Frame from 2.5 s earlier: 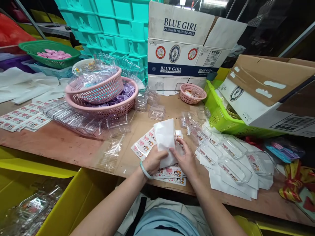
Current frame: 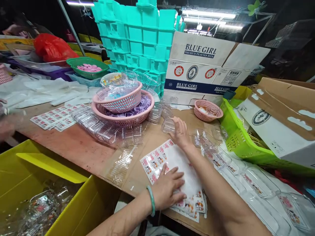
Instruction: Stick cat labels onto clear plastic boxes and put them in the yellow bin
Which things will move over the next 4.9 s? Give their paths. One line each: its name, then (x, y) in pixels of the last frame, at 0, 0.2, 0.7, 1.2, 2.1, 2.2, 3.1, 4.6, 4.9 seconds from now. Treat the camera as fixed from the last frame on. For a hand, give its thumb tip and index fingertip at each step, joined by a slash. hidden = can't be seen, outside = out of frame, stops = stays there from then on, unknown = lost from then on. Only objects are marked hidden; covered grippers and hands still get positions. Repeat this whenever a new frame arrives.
white label backing sheet: (183, 169) (184, 177) (184, 177) (184, 177) (184, 177) (184, 177) (189, 175) (182, 172) (188, 196)
clear plastic box: (169, 126) (167, 132) (168, 132) (171, 165) (166, 173) (167, 174) (295, 189) (287, 186) (287, 186)
left hand: (186, 194)/(188, 179) (162, 147)/(162, 143) (155, 148)/(152, 137) (162, 162)/(165, 157) (160, 166)/(165, 161) (160, 166)/(166, 161) (184, 172)/(174, 149) (180, 177)/(181, 172) (179, 181)/(176, 167)
right hand: (173, 129)/(173, 120) (173, 130)/(168, 123) (169, 137)/(174, 122) (179, 158)/(179, 160) (170, 169)/(172, 173) (169, 169)/(172, 174) (289, 190)/(306, 184) (209, 169)/(208, 168) (200, 180)/(200, 174)

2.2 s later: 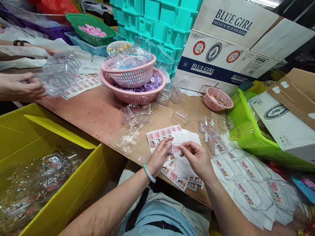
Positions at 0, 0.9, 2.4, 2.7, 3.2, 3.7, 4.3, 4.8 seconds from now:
white label backing sheet: (186, 156) (193, 155) (189, 151) (196, 169) (203, 144) stops
clear plastic box: (176, 149) (291, 177) (284, 173) stops
clear plastic box: (181, 117) (181, 117) (181, 117) (181, 117) (181, 117) (182, 116) (189, 151) (188, 151)
left hand: (170, 142)/(174, 139) (189, 151)/(183, 130) (188, 154)/(187, 151) (190, 155)/(186, 145) (190, 143)/(184, 133) (182, 122)/(178, 106) (183, 143)/(182, 140) (183, 144)/(183, 140)
right hand: (179, 146)/(180, 151) (283, 177)/(300, 175) (216, 151)/(214, 151) (208, 158)/(211, 152) (198, 126)/(196, 124) (189, 125)/(194, 100) (197, 148)/(197, 147) (195, 149)/(195, 147)

